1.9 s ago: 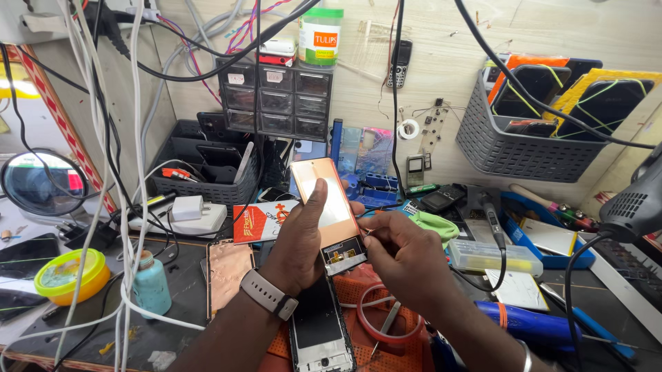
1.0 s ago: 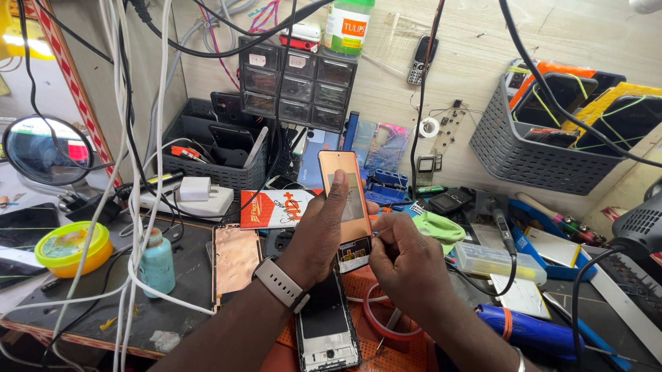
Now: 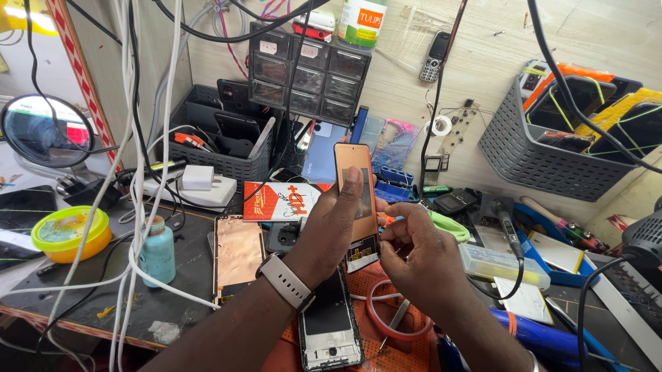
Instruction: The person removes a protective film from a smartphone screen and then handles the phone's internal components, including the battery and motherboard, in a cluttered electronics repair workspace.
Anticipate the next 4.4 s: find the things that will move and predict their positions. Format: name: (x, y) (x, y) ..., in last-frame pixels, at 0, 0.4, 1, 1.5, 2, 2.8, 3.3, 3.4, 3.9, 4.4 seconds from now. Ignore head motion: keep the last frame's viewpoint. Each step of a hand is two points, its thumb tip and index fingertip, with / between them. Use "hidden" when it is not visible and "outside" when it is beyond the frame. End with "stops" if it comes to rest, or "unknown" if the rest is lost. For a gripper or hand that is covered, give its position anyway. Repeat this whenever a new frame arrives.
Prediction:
left hand: (348, 171)/(383, 204) (350, 174)/(383, 208) (335, 171)/(382, 205) (335, 169)/(381, 197) (340, 170)/(385, 205) (338, 171)/(381, 208) (336, 168)/(381, 202) (335, 167)/(381, 202) (331, 167)/(376, 189) (331, 166)/(375, 185)

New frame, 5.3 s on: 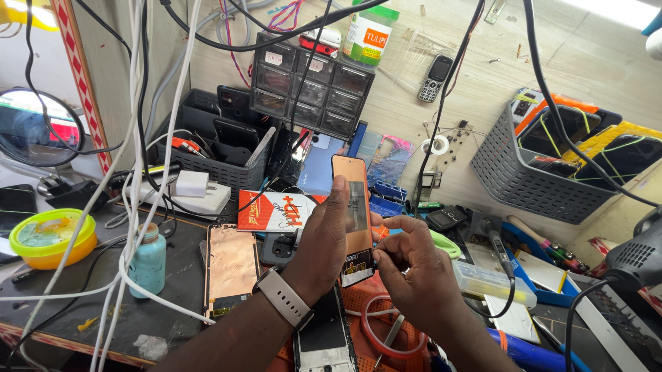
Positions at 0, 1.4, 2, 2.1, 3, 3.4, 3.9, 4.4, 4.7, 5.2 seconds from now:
replacement phone screen with copper back: (355, 219) (359, 222) (365, 217) (364, 216) (357, 225) (355, 226) (357, 231) (353, 227) (357, 224) (373, 238)
thin red film strip: (369, 209) (372, 212) (374, 213) (373, 214) (511, 193) hidden hidden hidden hidden hidden
left hand: (332, 179)/(376, 215) (340, 184)/(376, 218) (351, 190)/(371, 223) (348, 190)/(376, 214) (337, 179)/(373, 209) (322, 172)/(368, 183) (329, 175)/(367, 194) (345, 185)/(371, 204) (365, 199)/(353, 198) (369, 199)/(390, 190)
right hand: (378, 255)/(387, 224) (377, 266)/(385, 219) (373, 271)/(370, 227) (373, 271)/(369, 228) (495, 208)/(490, 210) (459, 292)/(479, 281) (476, 293)/(506, 256) (396, 271)/(381, 260) (386, 273)/(380, 263) (403, 247)/(371, 259)

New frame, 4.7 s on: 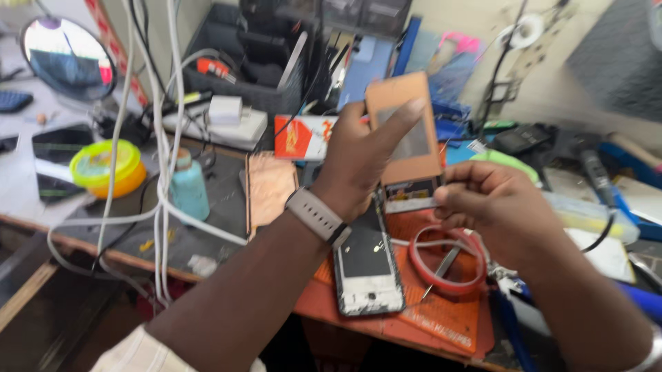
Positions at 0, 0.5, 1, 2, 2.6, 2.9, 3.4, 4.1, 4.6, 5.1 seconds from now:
replacement phone screen with copper back: (405, 143) (423, 155) (452, 126) (468, 126) (461, 133) (400, 164) (374, 180) (368, 185) (370, 186) (373, 187)
black phone body without screen: (365, 258) (365, 258) (365, 258) (373, 244) (355, 201) (342, 185) (318, 195) (313, 197) (308, 204) (323, 204)
left hand: (414, 107)/(401, 111) (417, 103)/(446, 93) (351, 101)/(311, 102) (390, 250)/(330, 209) (336, 185)/(346, 176) (278, 158)/(340, 150) (255, 175)/(337, 161) (258, 178)/(341, 159) (257, 178)/(342, 155) (302, 179)/(338, 171)
right hand: (441, 196)/(433, 188) (462, 164)/(422, 181) (482, 160)/(455, 147) (478, 164)/(465, 130) (479, 171)/(460, 136) (415, 199)/(405, 166) (389, 209)/(384, 178) stops

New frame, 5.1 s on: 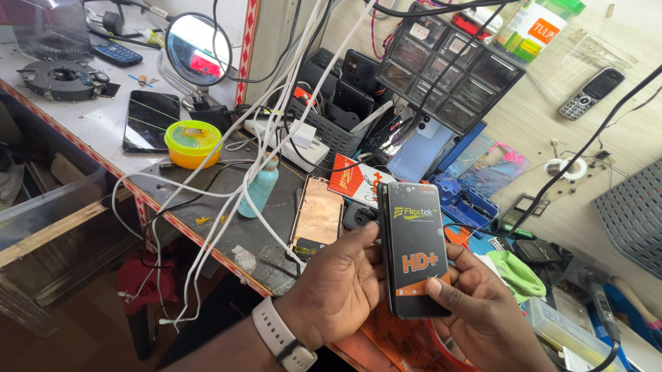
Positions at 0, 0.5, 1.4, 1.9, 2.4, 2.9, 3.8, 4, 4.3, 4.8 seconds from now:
replacement phone screen with copper back: (418, 249) (424, 258) hidden hidden (437, 271) (401, 271) (397, 276) (396, 277) (395, 282) (382, 285)
black phone body without screen: (385, 249) (395, 259) (453, 263) (461, 264) (429, 269) (382, 253) (375, 269) (373, 270) (372, 275) (354, 271)
left hand: (370, 219)/(401, 224) (396, 253)/(409, 248) (498, 290)/(416, 264) (502, 302)/(424, 259) (447, 295)/(420, 238) (400, 281)/(421, 244) (374, 286)/(382, 240) (374, 284)/(384, 242) (381, 289)/(389, 247) (389, 275)/(391, 240)
right hand: (432, 279)/(425, 248) (441, 295)/(424, 249) (493, 304)/(443, 269) (497, 311)/(457, 281) (437, 335)/(426, 268) (411, 283)/(429, 253) (419, 285)/(427, 266) (420, 285)/(429, 266) (422, 282)/(424, 266) (421, 273)/(414, 281)

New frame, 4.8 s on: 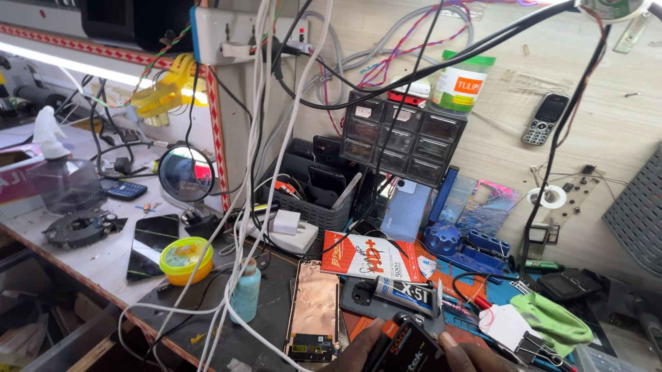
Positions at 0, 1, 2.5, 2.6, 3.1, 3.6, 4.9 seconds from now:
replacement phone screen with copper back: (409, 360) (326, 347) outside (368, 370) (438, 342) (437, 343) (426, 363)
black phone body without screen: (373, 351) (325, 350) (347, 371) outside (435, 346) (434, 347) (423, 365)
left hand: (406, 351)/(401, 310) (271, 290)/(259, 278) (294, 318)/(289, 309) (327, 321)/(319, 303) (449, 360)/(444, 352) (439, 351)/(438, 354) (407, 334)/(413, 310)
right hand: (451, 337)/(449, 346) outside/(416, 345) (430, 371)/(427, 351) (438, 369)/(436, 350) (481, 343)/(454, 348) (480, 342)/(448, 351) outside/(445, 339)

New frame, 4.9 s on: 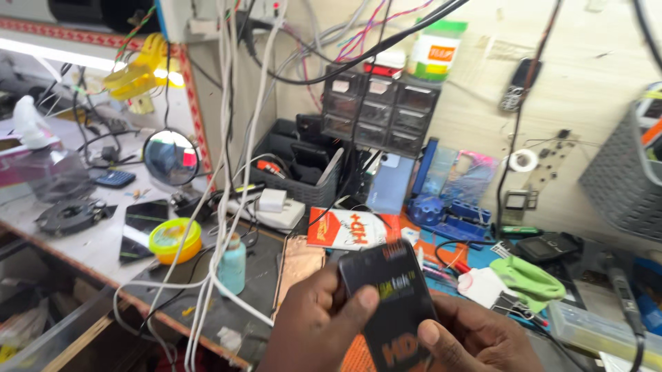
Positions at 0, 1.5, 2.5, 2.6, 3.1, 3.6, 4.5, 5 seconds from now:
replacement phone screen with copper back: (393, 320) (381, 305) (382, 294) (383, 294) (384, 291) (385, 291) (365, 306) (373, 317)
black phone body without screen: (390, 322) (378, 308) (381, 300) (382, 299) (383, 297) (383, 296) (364, 312) (372, 323)
left hand: (369, 293)/(378, 272) (352, 272)/(355, 282) (348, 266)/(353, 265) (347, 265)/(353, 263) (352, 261)/(352, 249) (353, 265)/(346, 245) (349, 329)/(342, 280) (362, 331)/(351, 303)
right hand: (426, 329)/(415, 300) (433, 314)/(428, 323) (447, 307)/(430, 314) (439, 321)/(420, 305) (444, 323)/(419, 288) (441, 327)/(424, 291) (413, 340)/(424, 319) (419, 341)/(433, 315)

